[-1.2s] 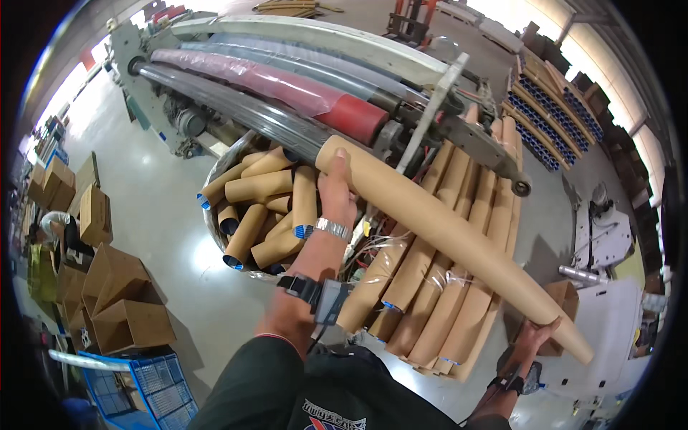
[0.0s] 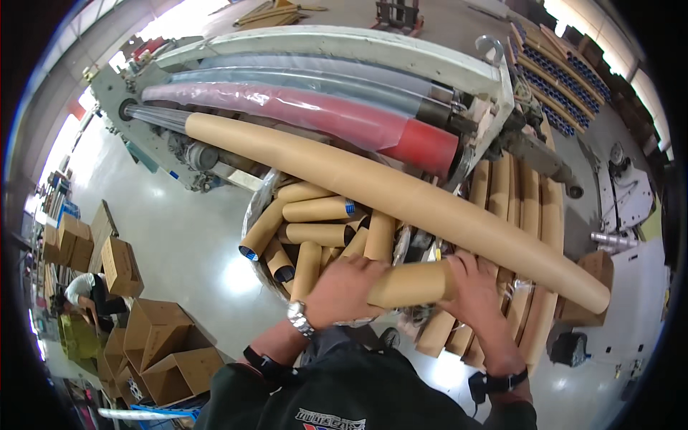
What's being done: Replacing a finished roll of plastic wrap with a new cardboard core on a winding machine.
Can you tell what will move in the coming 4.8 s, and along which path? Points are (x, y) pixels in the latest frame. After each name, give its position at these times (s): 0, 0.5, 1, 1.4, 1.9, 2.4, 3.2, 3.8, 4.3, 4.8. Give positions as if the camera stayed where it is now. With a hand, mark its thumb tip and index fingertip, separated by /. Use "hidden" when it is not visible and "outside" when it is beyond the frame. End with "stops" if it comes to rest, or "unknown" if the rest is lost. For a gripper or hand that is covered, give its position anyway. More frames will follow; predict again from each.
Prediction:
long cardboard core: (398, 193) (400, 195) (319, 185) (320, 173) (250, 159) (232, 128) (189, 123) stops
short cardboard core: (412, 284) (504, 311) (523, 315) (519, 276) (396, 201) (334, 165) (280, 140) stops
clear plastic film sheet: (296, 105) (296, 105) (296, 105) (296, 105) (296, 105) (296, 105) (159, 85) (180, 80) stops
left hand: (382, 309)/(391, 266) (368, 178)/(372, 176) (202, 121)/(215, 122) (244, 131)/(257, 128) (198, 116)/(206, 117) (186, 109)/(194, 112) (159, 162)/(162, 162) (123, 156)/(123, 157) (119, 127)/(117, 125) (121, 118)/(124, 119)
right hand: (445, 305)/(455, 261) (517, 349)/(537, 316) (530, 357)/(557, 324) (533, 322)/(556, 280) (434, 240)/(437, 187) (345, 198)/(349, 146) (170, 103)/(178, 86) (183, 86)/(198, 78) stops

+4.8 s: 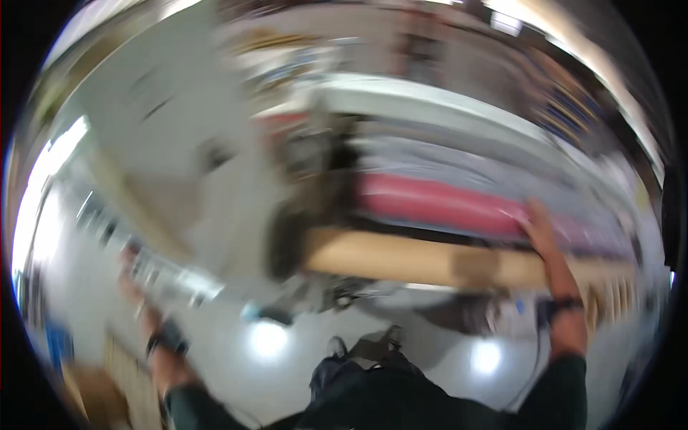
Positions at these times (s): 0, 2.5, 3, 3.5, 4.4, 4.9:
clear plastic film sheet: (495, 193) (505, 203) (498, 192) (498, 192) (498, 192) hidden
right hand: (514, 218)/(525, 198) (491, 227)/(500, 203) (508, 295)/(534, 262) unknown

